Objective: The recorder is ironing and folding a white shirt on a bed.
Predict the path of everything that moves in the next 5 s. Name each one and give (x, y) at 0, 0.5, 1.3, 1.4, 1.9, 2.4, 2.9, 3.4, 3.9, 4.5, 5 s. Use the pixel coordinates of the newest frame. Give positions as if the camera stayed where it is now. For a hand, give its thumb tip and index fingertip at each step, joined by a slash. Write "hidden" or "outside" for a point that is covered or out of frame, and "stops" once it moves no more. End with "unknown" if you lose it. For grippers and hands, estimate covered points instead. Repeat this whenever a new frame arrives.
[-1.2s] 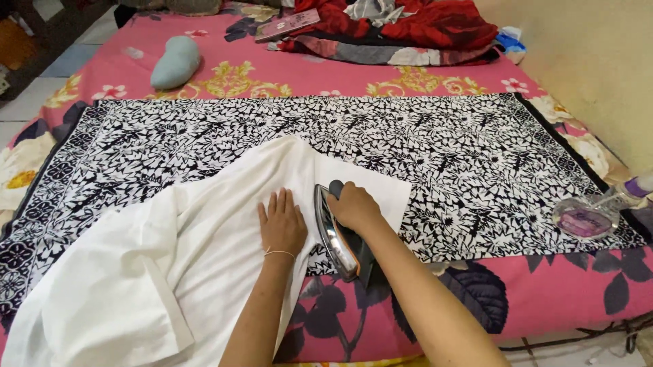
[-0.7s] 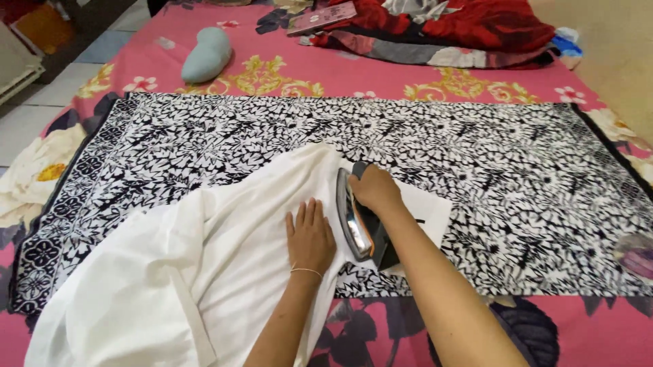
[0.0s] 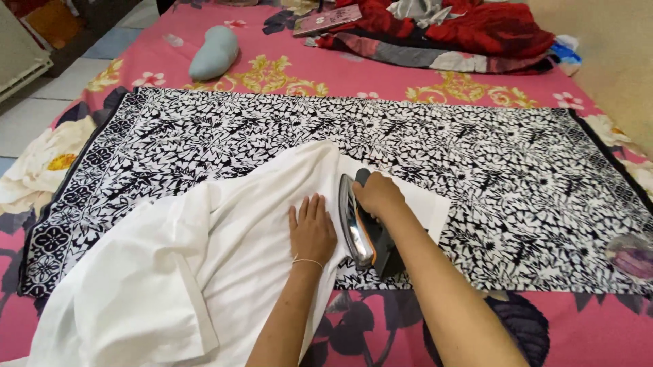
dark grey and chrome clothes iron: (365, 226) (365, 243) (362, 209) (363, 217) (375, 260) (368, 227) (367, 221) (417, 275) (390, 236) (378, 205) (437, 241)
left hand: (328, 216)/(321, 197) (327, 219)/(320, 200) (331, 218)/(324, 199) (332, 219)/(325, 199) (331, 223)/(325, 202) (330, 221)/(325, 201) (329, 220)/(324, 201) (329, 221)/(323, 201) (331, 220)/(325, 200) (331, 218)/(326, 198) (369, 223)/(358, 197)
right hand: (354, 185)/(371, 193) (354, 202)/(376, 203) (351, 169)/(366, 184) (352, 177)/(368, 191) (363, 220)/(384, 221) (356, 187)/(375, 189) (354, 183)/(370, 192) (396, 243)/(416, 233) (376, 201)/(396, 198) (366, 171)/(386, 169) (423, 209)/(441, 202)

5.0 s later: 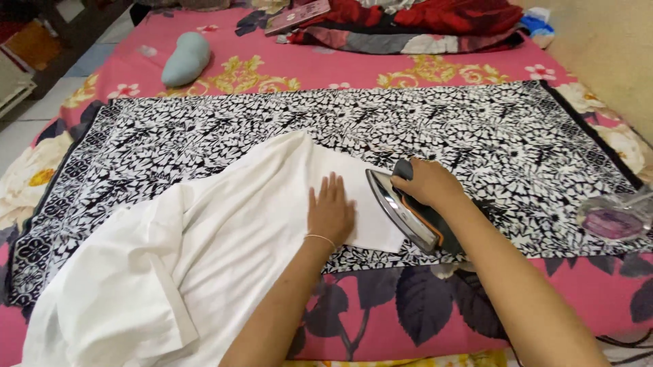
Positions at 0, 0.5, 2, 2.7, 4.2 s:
dark grey and chrome clothes iron: (410, 211) (398, 192) (413, 241) (355, 200) (566, 143)
left hand: (345, 201)/(333, 178) (366, 212)/(344, 186) (311, 230)/(306, 208) (305, 232)/(304, 211) (420, 198)/(406, 190)
right hand: (393, 181)/(412, 174) (375, 171)/(390, 161) (388, 213)/(405, 204) (338, 167)/(357, 164) (582, 146)/(598, 149)

